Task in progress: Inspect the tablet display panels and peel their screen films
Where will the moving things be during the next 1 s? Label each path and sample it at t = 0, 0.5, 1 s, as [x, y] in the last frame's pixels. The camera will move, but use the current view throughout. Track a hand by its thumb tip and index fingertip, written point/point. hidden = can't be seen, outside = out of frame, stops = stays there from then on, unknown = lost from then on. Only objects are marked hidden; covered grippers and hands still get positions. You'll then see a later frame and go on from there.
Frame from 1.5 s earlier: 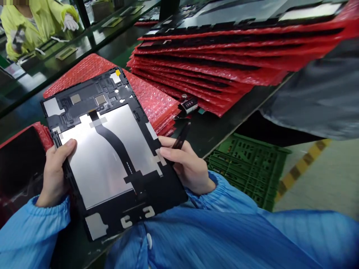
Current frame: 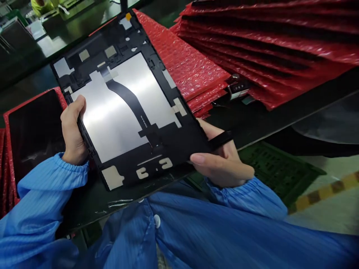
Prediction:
tablet display panel: [128, 105] [122, 109] [125, 115]
black tweezers: [220, 140] [223, 148] [220, 148]
right hand: [189, 157]/[173, 130] [174, 154]/[167, 125] [175, 145]/[162, 126]

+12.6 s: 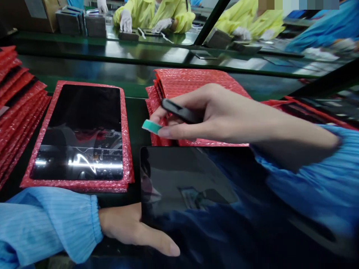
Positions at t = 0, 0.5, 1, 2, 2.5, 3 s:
black tweezers: [181, 112] [191, 113] [169, 129] [166, 132] [164, 130] [169, 127]
small green and white eraser block: [152, 127] [164, 132] [150, 140] [148, 142] [149, 140] [153, 140]
left hand: [185, 256]/outside [184, 253]/outside [186, 251]/outside [182, 257]/outside [179, 259]/[167, 261] [181, 260]/[169, 264]
right hand: [157, 137]/[153, 137] [158, 139]/[151, 138] [148, 143]/[145, 145] [147, 145]/[142, 146] [150, 142]/[145, 146] [150, 143]/[145, 147]

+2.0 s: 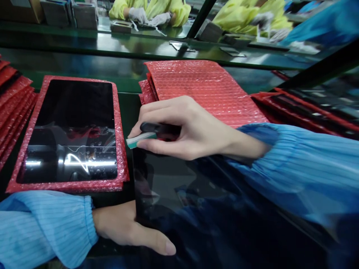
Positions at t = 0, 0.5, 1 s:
left hand: [177, 255]/outside [174, 257]/[162, 258] [176, 257]/[165, 262]

